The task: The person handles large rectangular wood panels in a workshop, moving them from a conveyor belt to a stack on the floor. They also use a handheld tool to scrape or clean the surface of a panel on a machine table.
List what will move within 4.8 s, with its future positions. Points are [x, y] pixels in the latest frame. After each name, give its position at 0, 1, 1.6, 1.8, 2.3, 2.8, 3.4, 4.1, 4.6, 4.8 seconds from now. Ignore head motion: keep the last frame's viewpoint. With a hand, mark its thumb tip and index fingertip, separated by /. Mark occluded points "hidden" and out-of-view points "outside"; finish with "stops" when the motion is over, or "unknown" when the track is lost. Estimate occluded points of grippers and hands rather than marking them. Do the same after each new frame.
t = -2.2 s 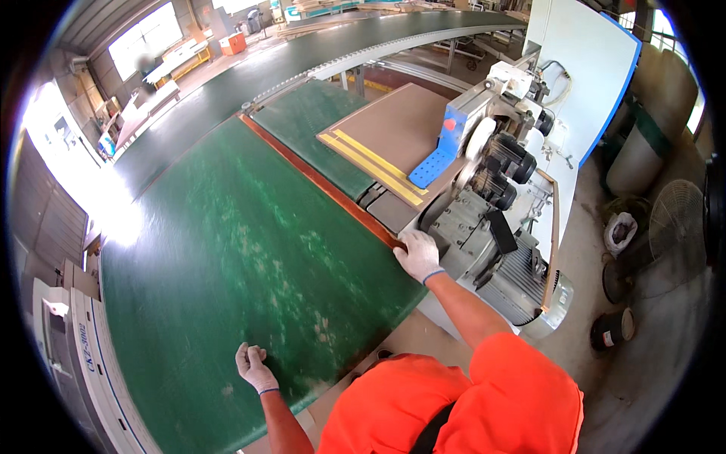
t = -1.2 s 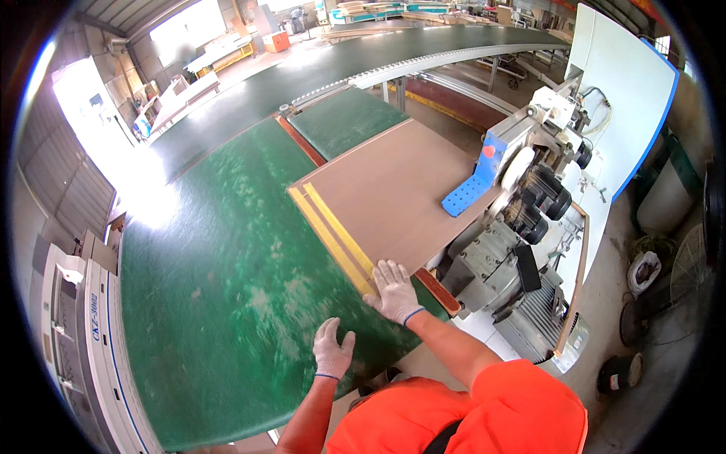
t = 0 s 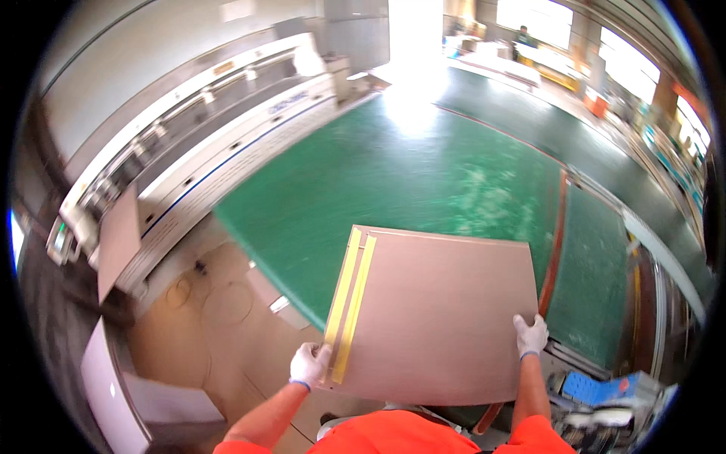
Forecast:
brown wood panels with yellow strips: [437, 316] [145, 421] [96, 415] hidden [113, 367] stops
left hand: [328, 348]/[317, 351] outside [161, 453]/[168, 453] [156, 453]/outside outside unknown
right hand: [516, 321]/[538, 317] [196, 341]/[201, 341] [125, 399]/[119, 389] [128, 407]/[119, 396] outside outside unknown

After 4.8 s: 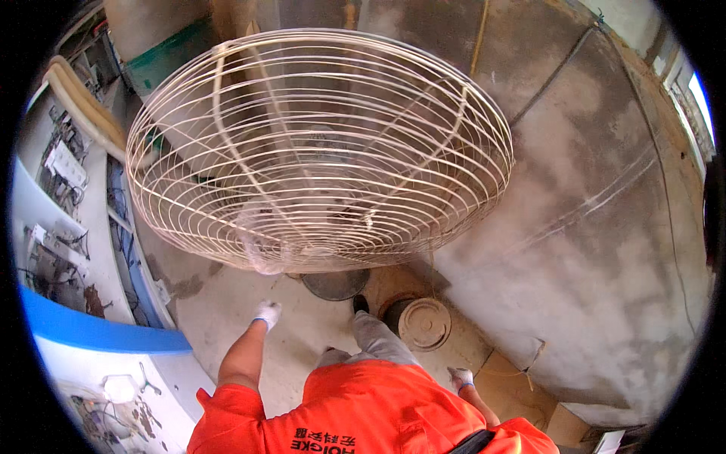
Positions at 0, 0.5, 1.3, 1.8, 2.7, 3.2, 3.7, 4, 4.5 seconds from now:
left hand: [280, 306]/[276, 307] [314, 432]/[319, 432] outside outside unknown
right hand: [446, 368]/[447, 370] [407, 333]/[408, 327] outside unknown

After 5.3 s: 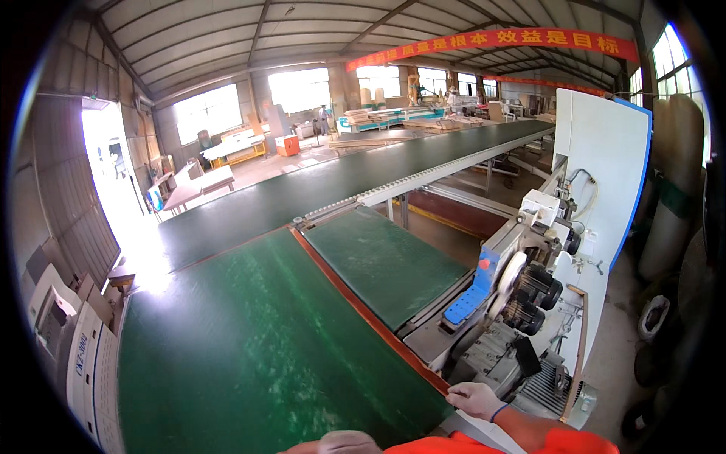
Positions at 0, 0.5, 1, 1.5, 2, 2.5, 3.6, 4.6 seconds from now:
left hand: outside outside [363, 407]/[349, 393] [308, 399]/[289, 392] [320, 400]/[305, 391] [322, 402]/[310, 394] unknown
right hand: [448, 399]/[450, 394] [411, 392]/[409, 384] [427, 385]/[430, 369] stops

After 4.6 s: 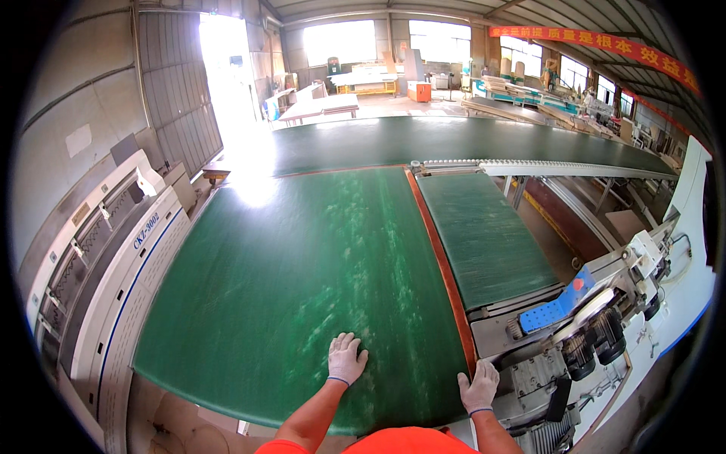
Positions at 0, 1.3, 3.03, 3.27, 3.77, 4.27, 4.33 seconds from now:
small brown panel with white label: [624, 224] [624, 224] [624, 224] [624, 224] [624, 224] [540, 256] [535, 249]
left hand: [366, 352]/[358, 340] [364, 353]/[357, 341] [359, 351]/[354, 341] [358, 351]/[353, 341] [358, 351]/[352, 341] [385, 311]/[377, 300] [397, 297]/[391, 286]

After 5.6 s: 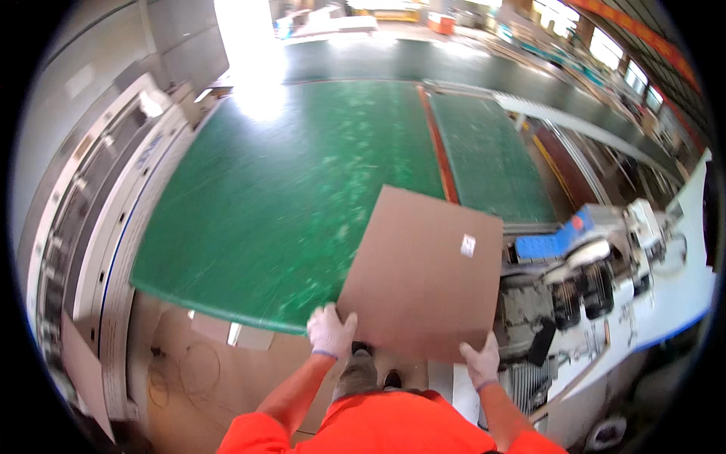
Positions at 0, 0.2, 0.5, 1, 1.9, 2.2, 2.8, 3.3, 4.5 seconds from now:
small brown panel with white label: [425, 272] [387, 330] [253, 370] [100, 380] [60, 289] [65, 265] [87, 199] [105, 167] hidden
left hand: [353, 316]/[332, 309] [325, 352]/[314, 357] [236, 384]/[250, 395] [151, 419]/[168, 428] [89, 346]/[98, 349] [88, 321]/[95, 326] [91, 250]/[95, 247] [117, 196]/[121, 195] [142, 191]/[142, 194]
right hand: [465, 346]/[480, 329] [465, 350]/[466, 347] [410, 334]/[404, 335] [218, 328]/[223, 327] [110, 275]/[115, 283] [117, 262]/[119, 271] [124, 205]/[127, 212] [127, 186]/[131, 189] [129, 263]/[130, 268]

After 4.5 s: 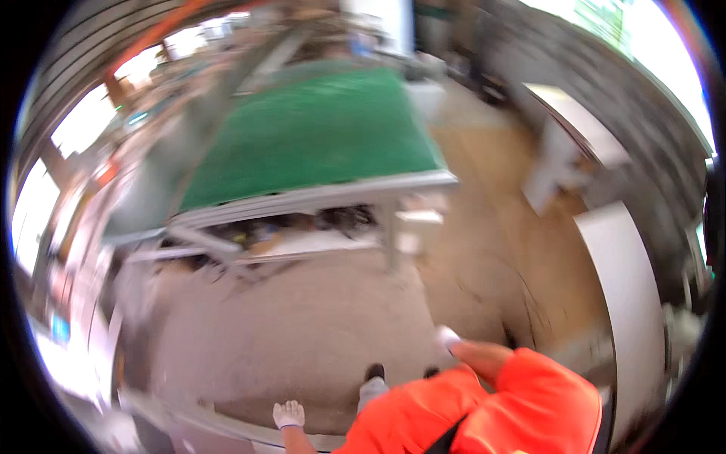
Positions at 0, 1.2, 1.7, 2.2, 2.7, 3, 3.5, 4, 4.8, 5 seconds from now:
long brown wood panel: [624, 306] [624, 306] [624, 306] [624, 306] [624, 306] [645, 308] [634, 309] [629, 294] [588, 344] [581, 348]
blue air blow gun: [511, 349] [511, 349] [511, 349] [508, 356] [554, 297] [560, 332] [557, 428] [537, 445] [401, 394] [417, 361]
left hand: [276, 401]/[283, 397] [492, 322]/[490, 319] [492, 334]/[495, 330] [495, 329]/[489, 332] [564, 268]/[558, 284] [586, 256]/[577, 272] [566, 244]/[566, 252] [591, 226]/[588, 234] [574, 297]/[569, 305] [502, 308]/[495, 320]
right hand: [425, 343]/[431, 344] [475, 369]/[479, 381] [460, 374]/[461, 392] [526, 330]/[521, 328] [570, 286]/[574, 286] [580, 326]/[577, 335] [583, 410]/[578, 413] [569, 421]/[563, 424] [425, 385]/[422, 389] [441, 341]/[438, 345]

